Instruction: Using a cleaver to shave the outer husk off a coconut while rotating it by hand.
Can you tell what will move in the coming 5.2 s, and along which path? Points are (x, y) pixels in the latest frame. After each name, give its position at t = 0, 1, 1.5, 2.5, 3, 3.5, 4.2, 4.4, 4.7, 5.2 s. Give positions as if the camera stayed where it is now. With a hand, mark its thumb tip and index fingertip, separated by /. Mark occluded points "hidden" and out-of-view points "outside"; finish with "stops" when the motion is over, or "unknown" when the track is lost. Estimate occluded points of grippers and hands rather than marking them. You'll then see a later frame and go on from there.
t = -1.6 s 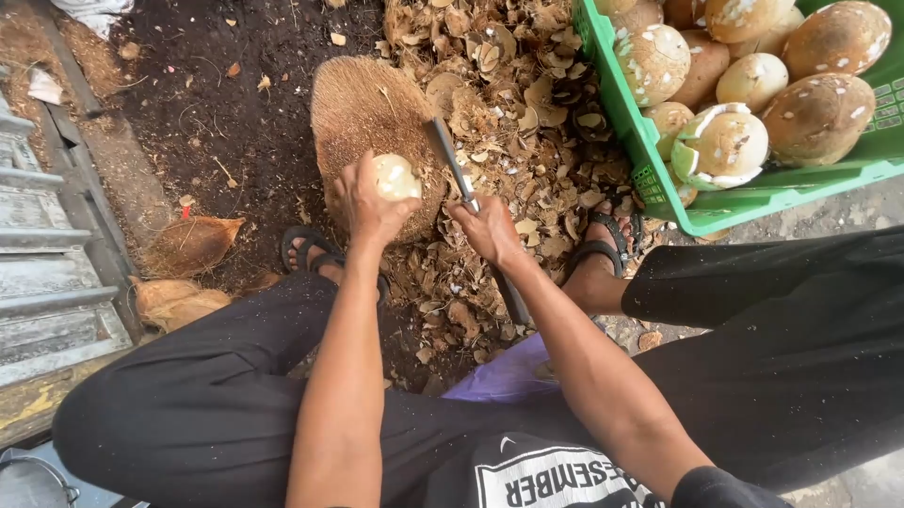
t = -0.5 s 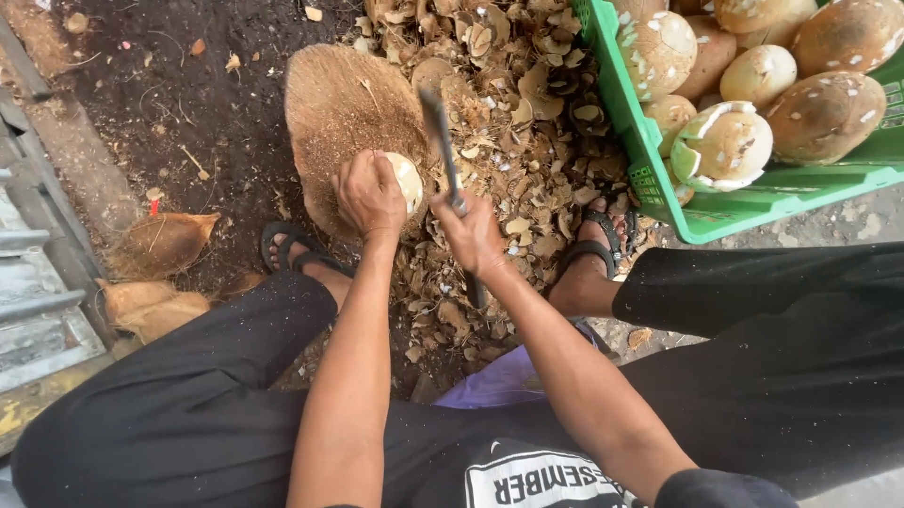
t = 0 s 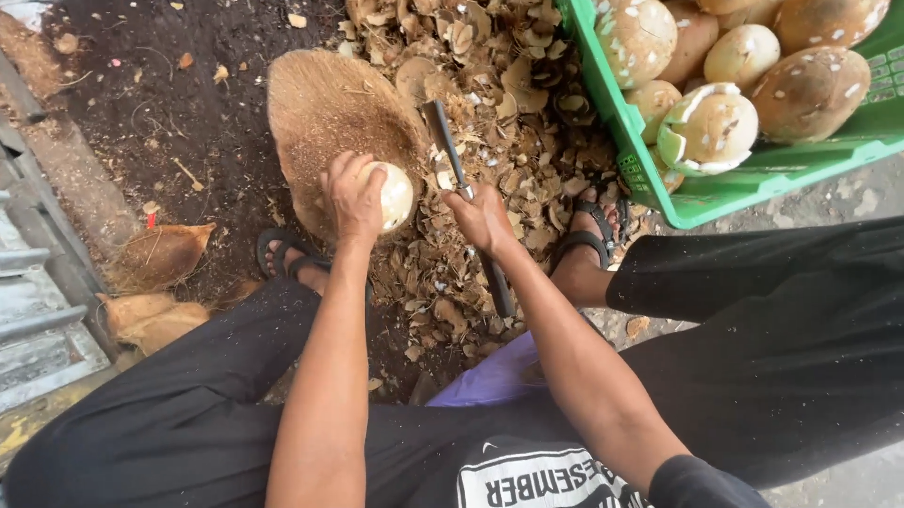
pale peeled coconut: (387, 195) (385, 194) (380, 201) (380, 186) (384, 188) (387, 187) (381, 188) (380, 194) (356, 196) (377, 179)
long-handled dark cleaver: (468, 198) (453, 239) (462, 232) (452, 235) (448, 199) (437, 204) (449, 224) (449, 230) (439, 224) (432, 205)
left hand: (382, 168)/(373, 162) (371, 151)/(371, 163) (384, 169)/(365, 165) (355, 158)/(345, 164) (352, 152)/(351, 173) (349, 156)/(353, 175) (350, 152)/(335, 168) (410, 219)/(341, 151) (374, 204)/(322, 184) (349, 157)/(349, 169)
right hand: (447, 191)/(459, 214) (427, 228)/(434, 247) (440, 227)/(445, 236) (415, 236)/(429, 250) (427, 204)/(433, 223) (421, 214)/(424, 229) (421, 226)/(431, 234) (422, 222)/(430, 233) (412, 215)/(419, 232) (413, 214)/(423, 234)

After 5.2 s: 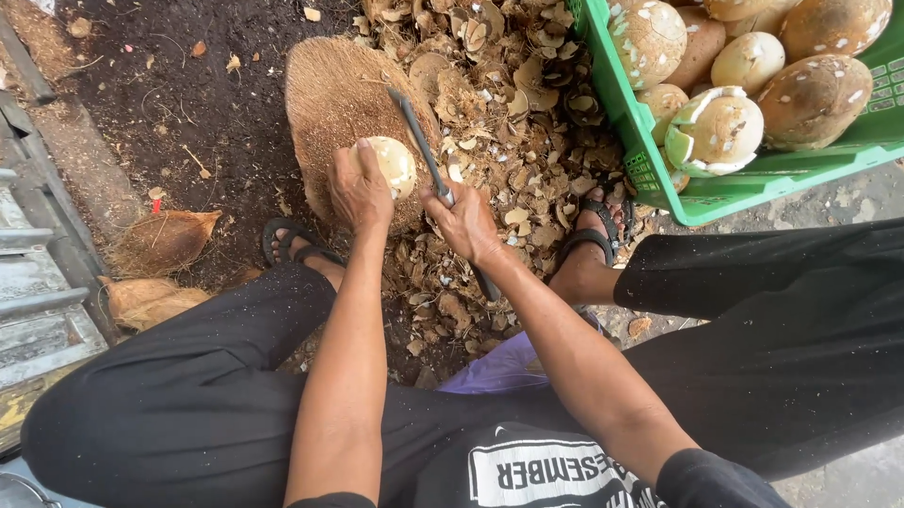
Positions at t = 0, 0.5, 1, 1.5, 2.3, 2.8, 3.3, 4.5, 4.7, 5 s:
pale peeled coconut: (387, 168) (389, 169) (397, 170) (400, 172) (398, 170) (404, 170) (405, 171) (382, 184) (379, 184) (390, 179)
long-handled dark cleaver: (444, 192) (445, 203) (459, 172) (453, 186) (466, 198) (468, 181) (480, 193) (452, 215) (457, 202) (441, 201)
left hand: (361, 144)/(360, 157) (369, 145)/(363, 156) (366, 140)/(378, 149) (367, 143)/(380, 147) (363, 141)/(377, 150) (368, 152)/(379, 153) (372, 144)/(374, 146) (379, 152)/(360, 168) (358, 148)/(354, 158) (355, 149)/(360, 163)
right hand: (425, 199)/(433, 220) (434, 211)/(439, 226) (434, 177)/(442, 200) (438, 193)/(445, 210) (440, 208)/(457, 223) (456, 188)/(461, 203) (459, 190)/(461, 201) (424, 208)/(430, 219) (429, 194)/(436, 206) (424, 201)/(428, 212)

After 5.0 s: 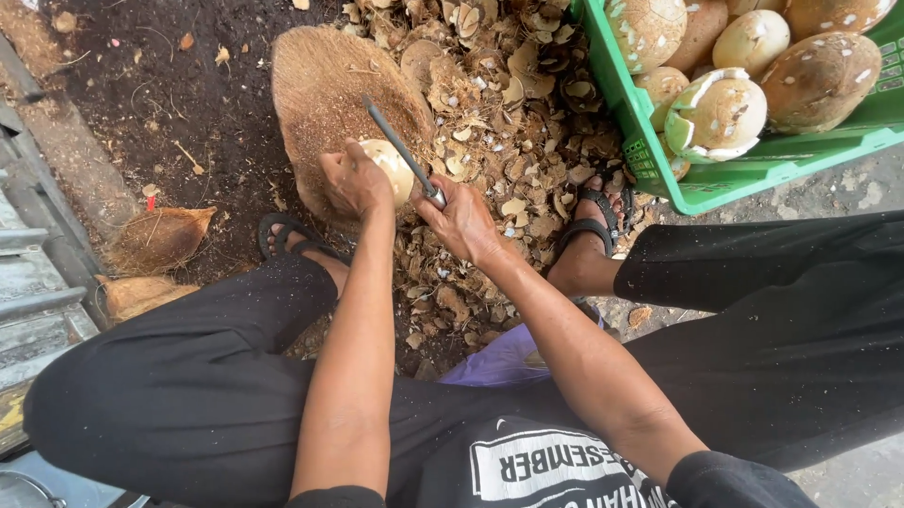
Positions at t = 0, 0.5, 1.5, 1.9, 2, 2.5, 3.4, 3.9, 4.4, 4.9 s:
long-handled dark cleaver: (435, 195) (441, 199) (448, 212) (443, 211) (461, 212) (455, 222) (461, 209) (456, 175) (435, 196) (452, 206)
left hand: (347, 143)/(354, 156) (357, 142)/(351, 159) (365, 152)/(354, 162) (373, 150)/(357, 158) (377, 151)/(355, 158) (373, 159)/(351, 162) (409, 194)/(369, 146) (365, 140)/(370, 146) (365, 140)/(366, 145) (356, 136)/(357, 144)
right hand: (418, 195)/(423, 206) (425, 207)/(433, 223) (428, 218)/(436, 233) (424, 207)/(438, 227) (423, 206)/(440, 220) (421, 227)/(438, 249) (438, 201)/(448, 211) (428, 171)/(436, 191) (414, 200)/(422, 216) (418, 205)/(438, 226)

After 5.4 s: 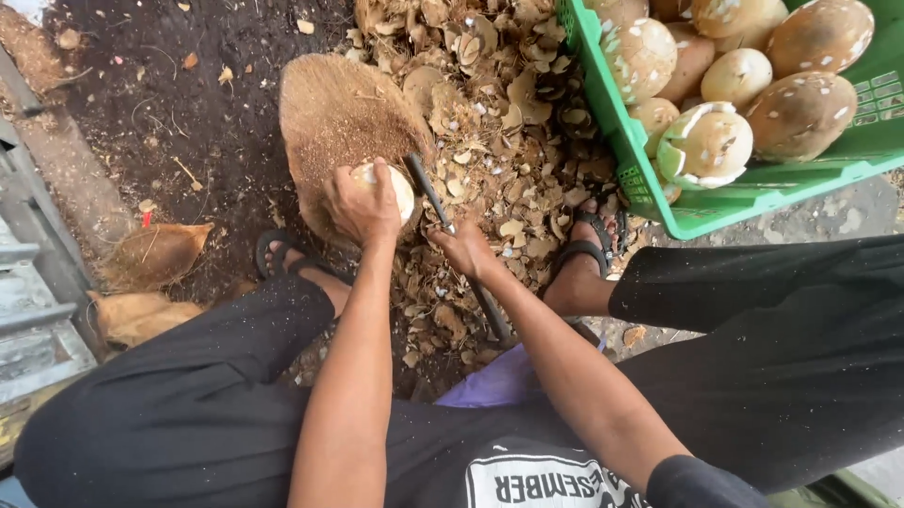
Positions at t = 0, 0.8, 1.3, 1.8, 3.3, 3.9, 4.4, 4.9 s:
long-handled dark cleaver: (452, 234) (450, 205) (441, 220) (458, 226) (458, 221) (459, 201) (455, 169) (446, 193)
left hand: (376, 159)/(357, 170) (351, 159)/(370, 177) (352, 164)/(369, 178) (355, 163)/(370, 178) (395, 160)/(372, 164) (360, 151)/(370, 158) stops
right hand: (412, 234)/(437, 248) (432, 206)/(434, 221) (422, 226)/(428, 242) (438, 230)/(444, 236) (427, 214)/(439, 220) (434, 200)/(438, 218) (428, 173)/(438, 203) (420, 193)/(428, 218)

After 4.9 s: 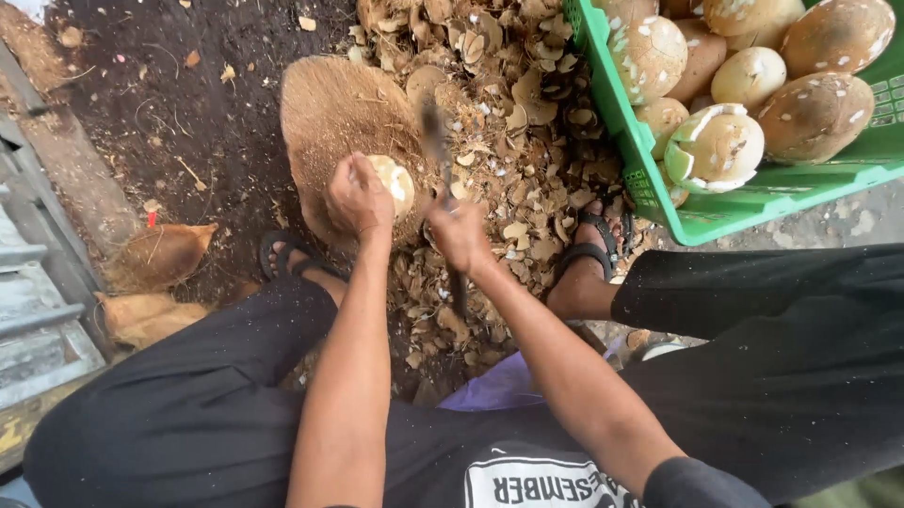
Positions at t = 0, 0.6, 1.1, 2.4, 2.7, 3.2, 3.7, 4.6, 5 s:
pale peeled coconut: (387, 188) (384, 187) (395, 194) (389, 197) (387, 195) (394, 194) (391, 196) (393, 201) (399, 204)
long-handled dark cleaver: (446, 200) (455, 216) (454, 224) (463, 228) (465, 208) (456, 197) (457, 210) (464, 203) (453, 220)
left hand: (359, 158)/(372, 166) (354, 157)/(361, 162) (374, 170)/(376, 166) (392, 162)/(372, 169) (382, 168)/(370, 165) (367, 169)/(376, 166) (364, 169)/(368, 165) (387, 176)/(377, 166) (376, 174)/(380, 175)
right hand: (420, 201)/(429, 225) (422, 206)/(437, 231) (420, 219)/(431, 243) (435, 228)/(446, 221) (441, 202)/(445, 214) (434, 196)/(441, 215) (434, 208)/(439, 226) (435, 200)/(449, 222) (426, 219)/(439, 241)

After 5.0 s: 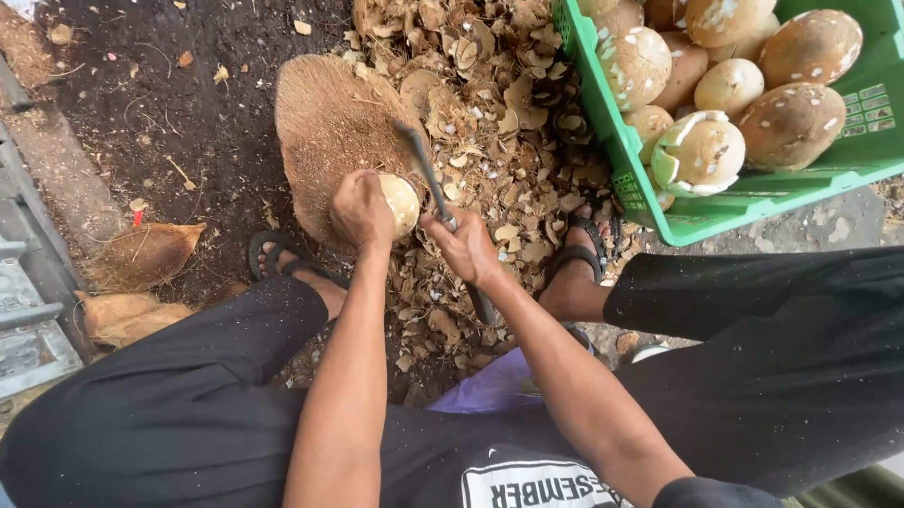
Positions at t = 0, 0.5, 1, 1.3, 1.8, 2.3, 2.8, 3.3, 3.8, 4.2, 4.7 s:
long-handled dark cleaver: (448, 222) (463, 201) (465, 201) (459, 216) (454, 222) (458, 217) (459, 219) (447, 253) (441, 255) (475, 202) (451, 227)
right hand: (421, 219)/(433, 242) (441, 204)/(450, 227) (439, 202)/(448, 232) (433, 214)/(447, 237) (425, 221)/(434, 241) (431, 214)/(441, 238) (430, 213)/(446, 241) (424, 245)/(430, 263) (418, 255)/(424, 272) (452, 195)/(463, 190) (424, 224)/(428, 244)

